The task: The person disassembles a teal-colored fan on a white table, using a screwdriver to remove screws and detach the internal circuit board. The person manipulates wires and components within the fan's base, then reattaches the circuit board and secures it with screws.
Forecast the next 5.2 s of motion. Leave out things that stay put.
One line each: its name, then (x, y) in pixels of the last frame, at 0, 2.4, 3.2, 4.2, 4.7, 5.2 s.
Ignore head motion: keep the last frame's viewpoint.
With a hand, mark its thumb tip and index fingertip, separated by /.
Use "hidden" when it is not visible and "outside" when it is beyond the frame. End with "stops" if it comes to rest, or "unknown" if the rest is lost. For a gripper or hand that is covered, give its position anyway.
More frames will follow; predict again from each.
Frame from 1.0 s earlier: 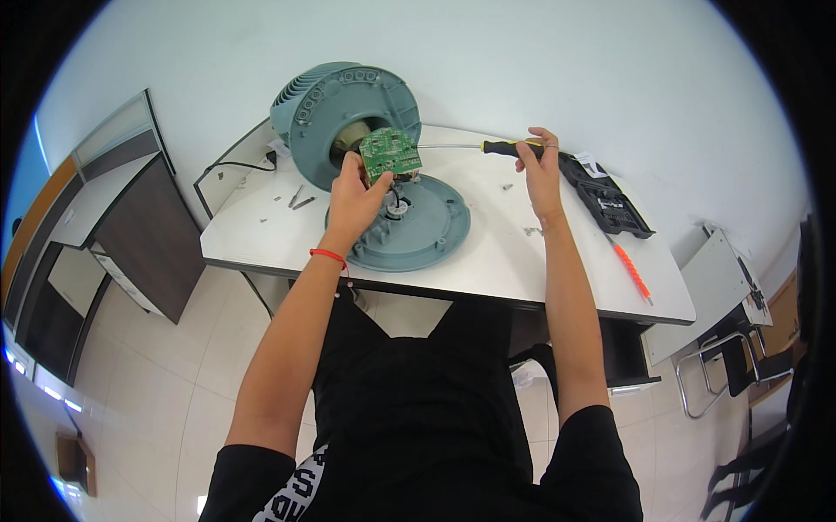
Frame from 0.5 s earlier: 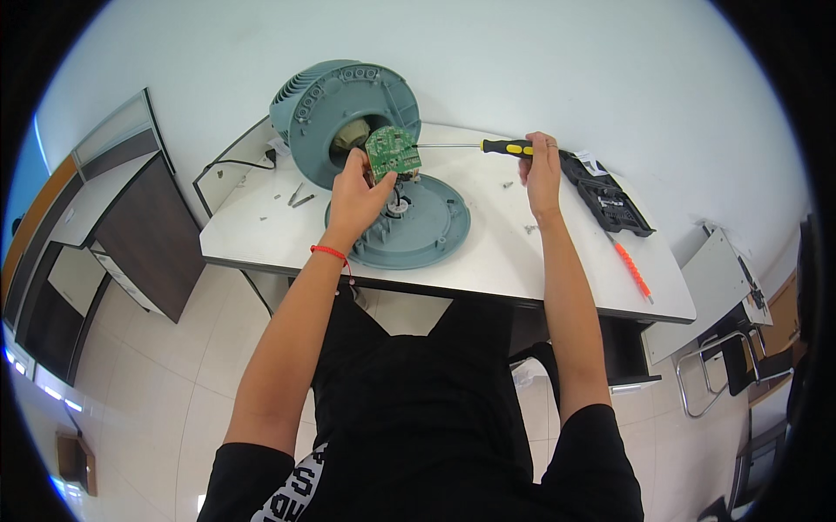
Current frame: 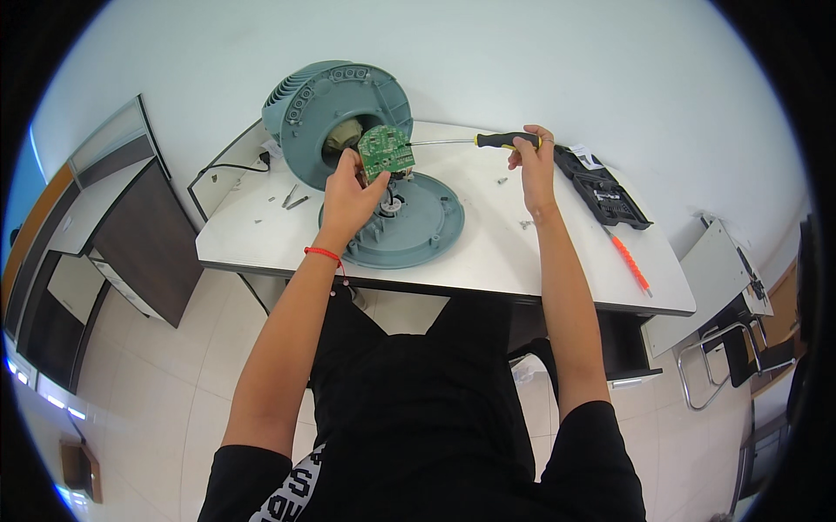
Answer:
green circuit board: (385, 151) (483, 141) (370, 153) (378, 150) (384, 151) (387, 151)
black and yellow screwdriver: (485, 140) (610, 166) (470, 142) (475, 145) stops
left hand: (387, 173)/(367, 168) (484, 170)/(471, 158) (363, 170)/(354, 159) (380, 172)/(363, 166) (385, 174)/(365, 169) (388, 175)/(370, 171)
right hand: (523, 131)/(522, 130) (620, 165)/(620, 164) (501, 138)/(507, 136) (511, 141)/(509, 137) (522, 137)/(516, 137) (521, 138)/(516, 138)

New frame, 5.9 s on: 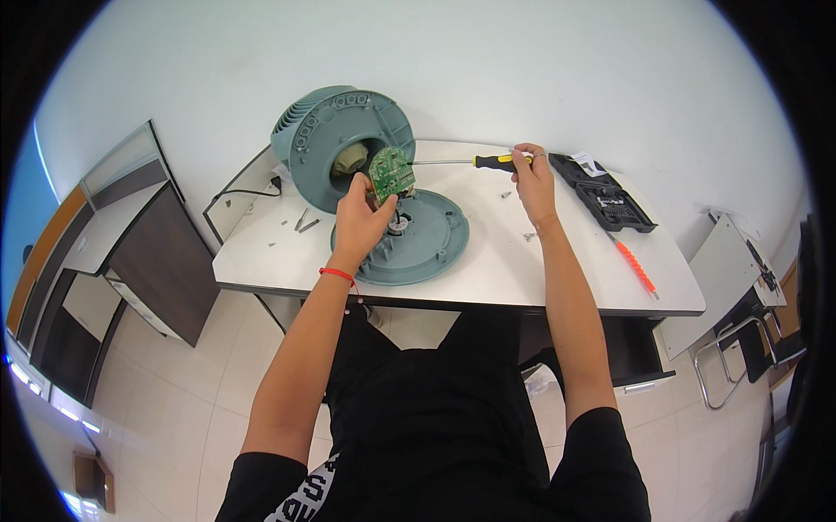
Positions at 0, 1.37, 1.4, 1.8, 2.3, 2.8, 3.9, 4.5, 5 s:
right hand: (516, 157)/(519, 147) (519, 158)/(517, 153) (519, 158)/(517, 153) (522, 154)/(517, 151) (519, 154)/(516, 150) (518, 154)/(513, 153) (515, 151)/(509, 161) (512, 153)/(507, 157) (508, 161)/(513, 145)

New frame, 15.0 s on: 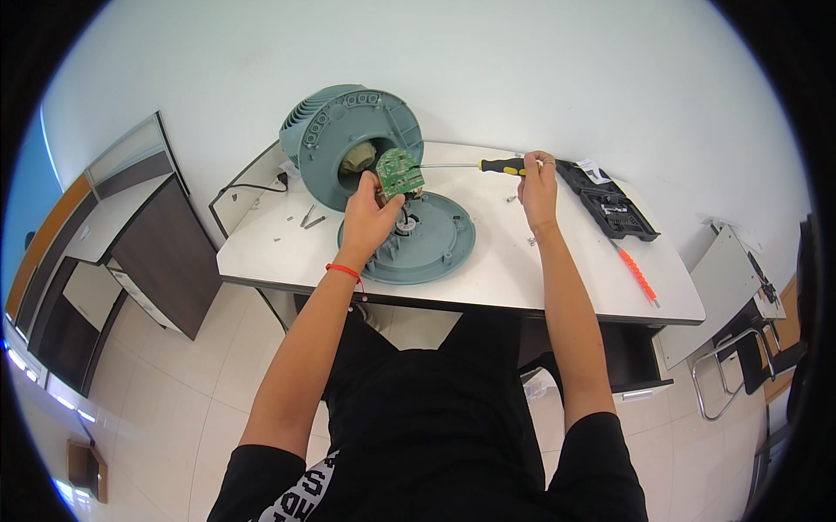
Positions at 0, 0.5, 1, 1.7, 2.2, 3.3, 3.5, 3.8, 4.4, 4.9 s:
right hand: (530, 157)/(528, 158) (525, 153)/(523, 154) (524, 158)/(521, 161) (520, 157)/(525, 159) (520, 160)/(525, 160) (526, 152)/(523, 153) (520, 156)/(521, 158) (525, 153)/(524, 151) (523, 159)/(524, 151) (513, 165)/(516, 155)

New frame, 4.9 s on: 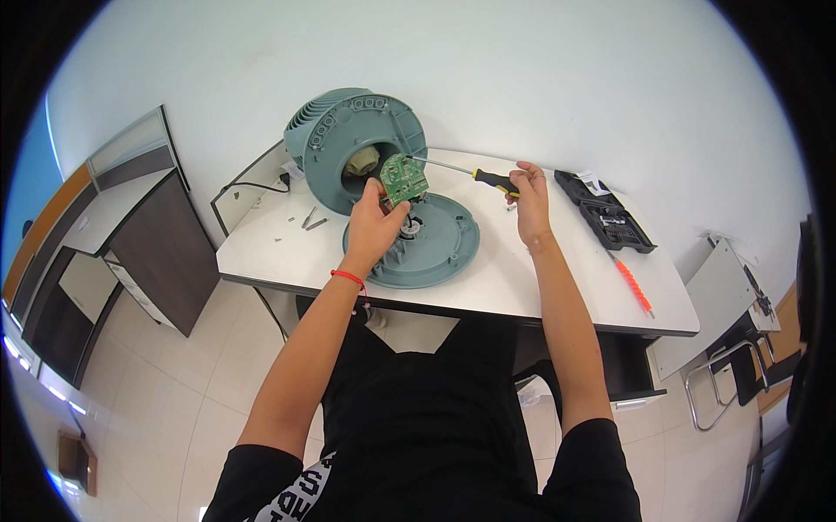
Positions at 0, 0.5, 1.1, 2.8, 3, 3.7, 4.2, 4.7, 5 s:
green circuit board: (404, 179) (411, 182) (420, 186) (434, 233) (435, 225) (421, 195) stops
black and yellow screwdriver: (481, 176) (481, 170) (477, 176) (507, 198) (510, 199) (512, 199) (516, 199) (503, 182) (519, 180)
left hand: (406, 203)/(389, 197) (409, 208)/(393, 199) (414, 214)/(399, 202) (414, 252)/(418, 232) (415, 244)/(415, 224) (403, 215)/(396, 212) (403, 214)/(395, 211) (403, 217)/(394, 213) (407, 219)/(396, 210)
right hand: (513, 175)/(516, 165) (505, 180)/(515, 165) (504, 182)/(509, 175) (536, 180)/(526, 188) (542, 184)/(531, 190) (546, 192)/(533, 194) (551, 182)/(541, 189) (524, 139)/(525, 148) (555, 149)/(549, 157)

